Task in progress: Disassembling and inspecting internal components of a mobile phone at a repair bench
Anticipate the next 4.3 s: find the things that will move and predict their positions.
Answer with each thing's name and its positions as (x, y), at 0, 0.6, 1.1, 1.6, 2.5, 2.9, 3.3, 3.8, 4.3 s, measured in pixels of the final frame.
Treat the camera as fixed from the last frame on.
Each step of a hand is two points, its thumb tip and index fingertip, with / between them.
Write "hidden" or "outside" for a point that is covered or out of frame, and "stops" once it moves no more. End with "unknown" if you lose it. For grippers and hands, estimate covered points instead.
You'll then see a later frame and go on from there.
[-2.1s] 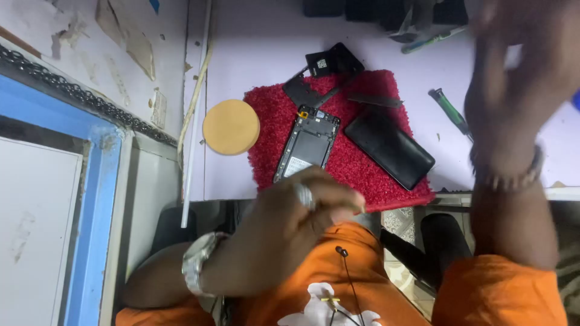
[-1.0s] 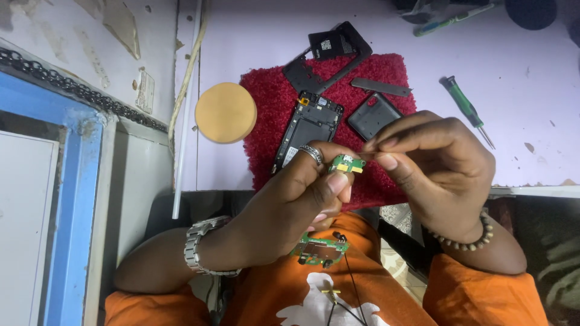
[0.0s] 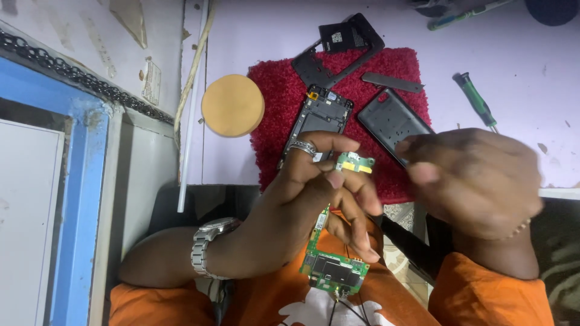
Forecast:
green phone circuit board: (324, 226) (357, 241) (361, 242) (362, 240) (347, 215) (364, 193) (385, 202) (317, 156) (274, 153)
thin metal needle: hidden hidden hidden hidden hidden hidden hidden (387, 192) (379, 180)
left hand: (342, 177)/(355, 156) (341, 177)/(370, 156) (345, 187)/(374, 166) (344, 191)/(370, 167) (352, 168)/(365, 159) (350, 212)/(363, 192) (366, 212)/(386, 197) (364, 180)/(368, 171) (356, 169)/(364, 167)
right hand: (423, 168)/(440, 180) (393, 161)/(397, 162) (391, 161)/(403, 161) (390, 162)/(404, 158) (396, 172)/(396, 173) (389, 187)/(392, 185) (418, 201)/(448, 196) (405, 205)/(413, 204) (397, 183)/(398, 177)

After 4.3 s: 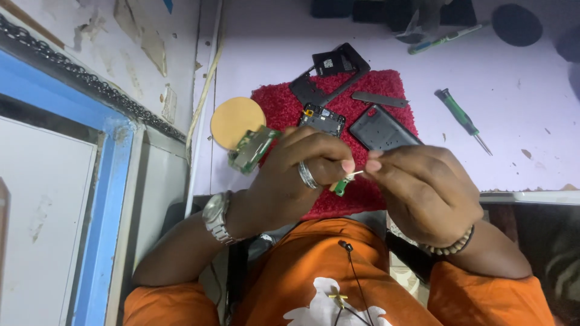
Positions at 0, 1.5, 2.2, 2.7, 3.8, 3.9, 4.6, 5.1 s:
green phone circuit board: (272, 156) (278, 153) (292, 149) (287, 149) (354, 177) (353, 177) (312, 165) (355, 184)
thin metal needle: (359, 172) hidden (372, 159) (369, 157) (374, 170) (373, 171) (373, 174) (371, 178)
left hand: (342, 168)/(348, 164) (366, 218)/(361, 200) (356, 187)/(356, 147) (357, 186)/(359, 149) (357, 201)/(361, 159) (357, 201)/(360, 160) (362, 208)/(366, 163) (358, 213)/(364, 165)
right hand: (373, 174)/(373, 168) (399, 260)/(382, 250) (393, 167)/(383, 160) (390, 154)/(380, 159) (396, 157)/(390, 168) (400, 161)/(393, 170) (400, 165)/(383, 173) (400, 150)/(382, 170)

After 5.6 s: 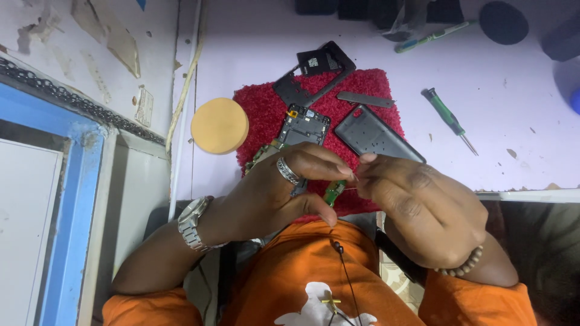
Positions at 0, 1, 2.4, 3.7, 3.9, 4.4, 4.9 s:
green phone circuit board: (281, 163) hidden (288, 137) (329, 184) (330, 179) (329, 176) (330, 183)
thin metal needle: (351, 188) hidden (341, 181) (338, 184) (336, 182) (333, 176) (332, 185)
left hand: (338, 224)/(341, 174) (330, 259)/(349, 241) (335, 179)/(354, 150) (310, 182)/(331, 187) (310, 182)/(332, 182) (312, 180)/(318, 190) (318, 184)/(325, 187)
right hand: (377, 193)/(362, 181) (392, 258)/(386, 224) (364, 188)/(350, 184) (342, 185)/(349, 174) (344, 177)/(343, 171) (343, 179)/(344, 172) (342, 188)/(345, 183)

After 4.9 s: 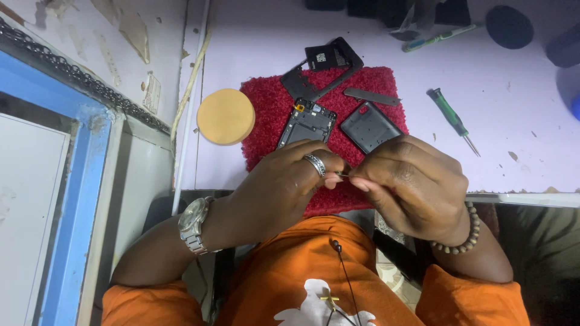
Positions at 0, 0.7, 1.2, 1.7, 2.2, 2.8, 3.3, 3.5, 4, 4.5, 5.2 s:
green phone circuit board: (339, 175) (341, 177) (340, 181) (339, 180) (298, 124) (306, 135) (303, 132) (295, 128) (303, 129) stops
thin metal needle: (344, 176) (346, 179) (345, 182) (345, 182) (339, 192) (341, 194) (343, 186) stops
left hand: (327, 176)/(334, 179) (315, 178)/(332, 179) (324, 184)/(334, 188) (324, 181)/(345, 175) (318, 171)/(348, 174) (315, 164)/(349, 172) (325, 167)/(352, 167) (327, 169)/(351, 165) (317, 166)/(348, 171) (325, 168)/(352, 170) (323, 168)/(352, 170)
right hand: (354, 178)/(357, 174) (356, 178)/(358, 175) (354, 184)/(354, 179) (368, 179)/(358, 183) (347, 204)/(353, 191) (357, 200)/(358, 192) (354, 202)/(358, 186) (351, 195)/(356, 187) (354, 193)/(353, 185) (348, 196)/(354, 190) (349, 198)/(357, 190)

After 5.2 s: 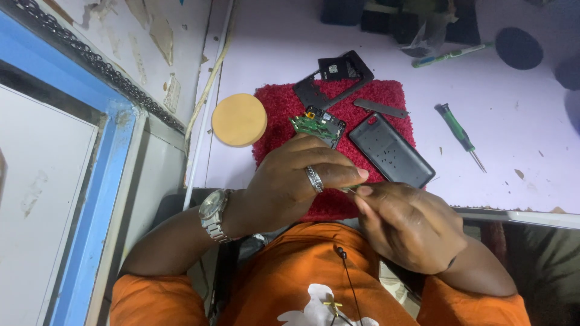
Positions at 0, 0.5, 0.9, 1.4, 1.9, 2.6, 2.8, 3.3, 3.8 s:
green phone circuit board: (316, 132) (315, 133) hidden hidden hidden (323, 180) (330, 179) (310, 171) (247, 135)
green toothbrush: (449, 55) (449, 55) (449, 55) (449, 55) (428, 64) (429, 44) (427, 50) (427, 57) (385, 184)
left hand: (334, 170)/(363, 174) (320, 166)/(362, 168) (339, 172)/(360, 143) (367, 253)/(401, 254) (395, 304)/(413, 280) (386, 263)/(411, 241) (369, 257)/(407, 254) (382, 239)/(392, 224) (243, 182)/(256, 179)
right hand: (358, 201)/(366, 193) (392, 187)/(390, 183) (366, 132)/(362, 126) (458, 85)/(459, 57) (439, 62)/(436, 55) (444, 55)/(436, 46) (436, 62)/(433, 50) (430, 67)/(431, 51) (299, 196)/(300, 189)

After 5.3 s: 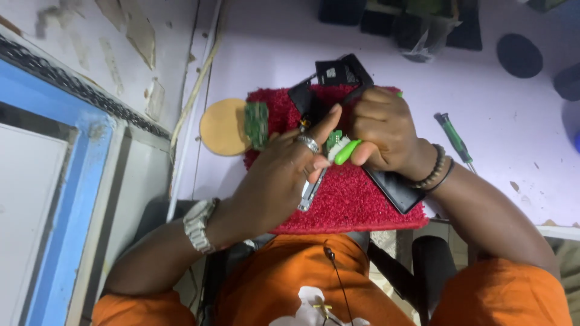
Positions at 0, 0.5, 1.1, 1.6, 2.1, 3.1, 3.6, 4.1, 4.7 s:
green phone circuit board: (270, 129) (241, 124) (180, 91) (203, 96) (208, 99) (220, 118) stops
green toothbrush: (362, 136) (372, 54) (378, 65) (387, 53) stops
black phone battery: (336, 72) (336, 72) (336, 72) (336, 72) (336, 72) (338, 72) (354, 53) (353, 92) (352, 160)
flat grey metal blade: (382, 116) (382, 116) (382, 116) (382, 116) (393, 121) (377, 69) hidden hidden hidden
left hand: (309, 166)/(333, 112) (308, 159)/(328, 114) (246, 140)/(258, 115) (247, 142)/(263, 116) (244, 149)/(267, 116) (271, 178)/(296, 147) (277, 179)/(303, 149) (326, 168)/(319, 118) (327, 175)/(338, 155)
right hand: (358, 163)/(362, 149) (384, 63)/(389, 74) (378, 74)/(393, 72) (357, 112)/(369, 108) (376, 98)/(374, 96) (353, 86)/(351, 53) (356, 82)/(375, 61) (378, 73)/(372, 69) (379, 32)/(370, 2)

